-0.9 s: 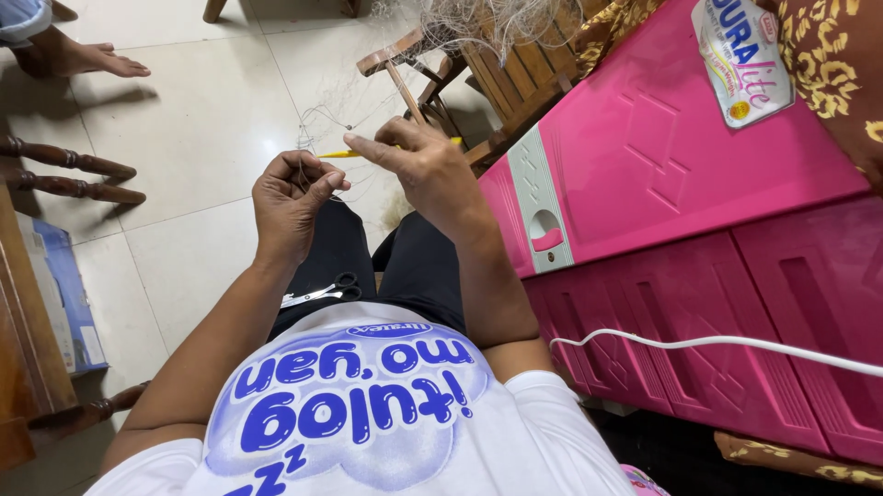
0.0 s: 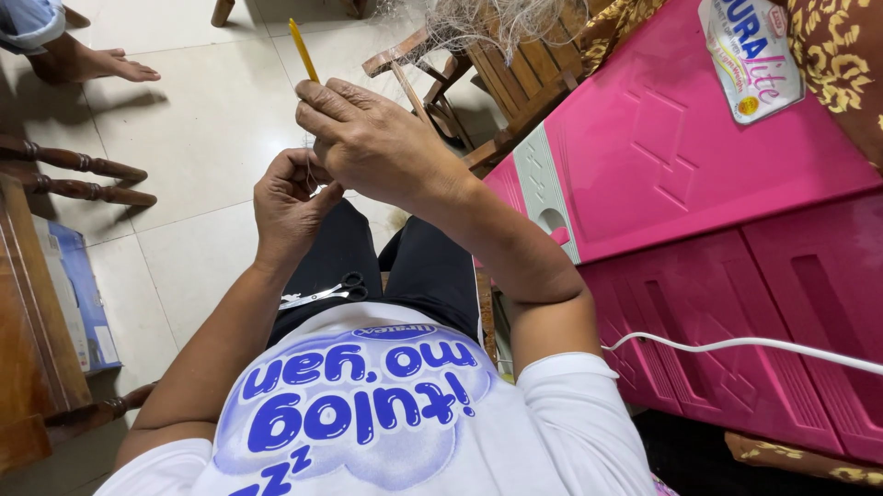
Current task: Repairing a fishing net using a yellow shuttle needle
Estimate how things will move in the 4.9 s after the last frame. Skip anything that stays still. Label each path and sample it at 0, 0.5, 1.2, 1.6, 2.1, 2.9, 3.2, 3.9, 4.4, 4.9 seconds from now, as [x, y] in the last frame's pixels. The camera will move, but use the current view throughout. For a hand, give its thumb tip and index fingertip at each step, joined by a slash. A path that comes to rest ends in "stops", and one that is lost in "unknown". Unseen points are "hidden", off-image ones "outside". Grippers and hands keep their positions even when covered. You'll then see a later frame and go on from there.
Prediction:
yellow shuttle needle: [316, 85] [327, 90] [337, 94] [338, 90] [337, 86] [339, 104] [337, 115] [326, 114] [296, 113] [313, 145]
clear nylon fishing net: [309, 163] [312, 161] [313, 156] [311, 155] [311, 156] [318, 163] [319, 180] [310, 163] [302, 149] [317, 146]
left hand: [346, 183]/[325, 166] [354, 188]/[331, 173] [354, 190]/[332, 179] [353, 192]/[327, 176] [354, 194]/[326, 179] [356, 199]/[334, 187] [362, 198]/[337, 184] [338, 185]/[315, 177] [317, 180]/[299, 172] [323, 173]/[306, 165]
right hand: [319, 133]/[323, 138] [318, 161]/[336, 156] [342, 147]/[354, 150] [339, 138]/[354, 143] [341, 142]/[358, 145] [347, 161]/[356, 164] [333, 168]/[329, 170] [337, 184]/[325, 191] [326, 197]/[328, 201] [341, 210]/[333, 208]

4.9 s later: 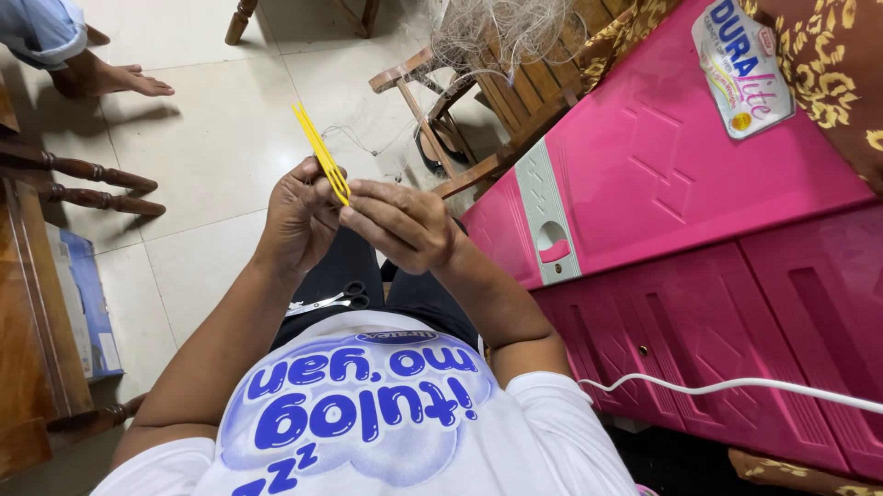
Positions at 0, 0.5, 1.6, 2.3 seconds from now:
yellow shuttle needle: [323, 154] [355, 206] [469, 232] [436, 197]
clear nylon fishing net: [326, 157] [332, 156] [330, 166] [341, 167]
left hand: [330, 183]/[314, 175] [342, 191]/[322, 177] [347, 187]/[324, 178] [352, 190]/[336, 186]
right hand: [348, 217]/[340, 215] [370, 293]/[373, 281] [533, 221]/[537, 219] [465, 165]/[469, 133]

